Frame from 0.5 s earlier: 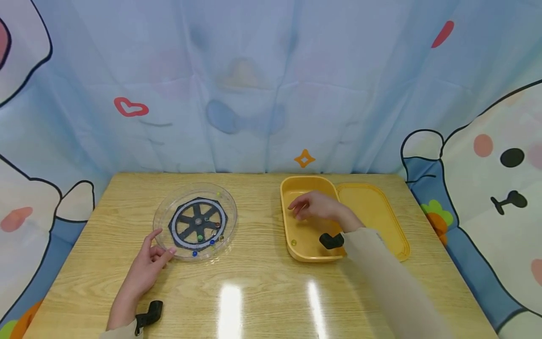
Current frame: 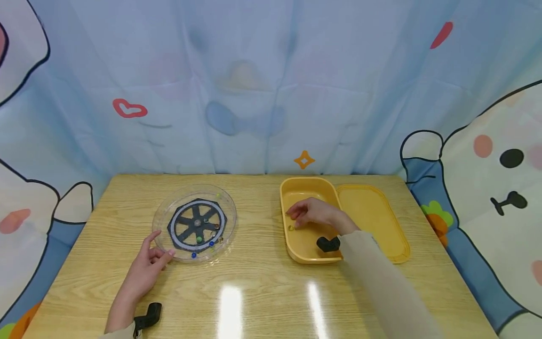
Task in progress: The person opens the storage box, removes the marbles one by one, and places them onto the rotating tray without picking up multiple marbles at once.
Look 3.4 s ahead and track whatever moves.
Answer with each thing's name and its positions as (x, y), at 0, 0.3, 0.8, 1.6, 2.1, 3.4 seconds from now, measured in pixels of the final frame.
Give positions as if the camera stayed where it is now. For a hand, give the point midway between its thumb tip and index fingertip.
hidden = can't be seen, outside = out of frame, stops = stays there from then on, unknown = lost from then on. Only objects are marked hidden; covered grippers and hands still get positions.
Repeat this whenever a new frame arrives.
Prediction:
small yellowish glass marble: (290, 227) (290, 221) (290, 222) (295, 210) (272, 203) hidden
right hand: (305, 218) (303, 221) (303, 221) (305, 211) (284, 205) unknown

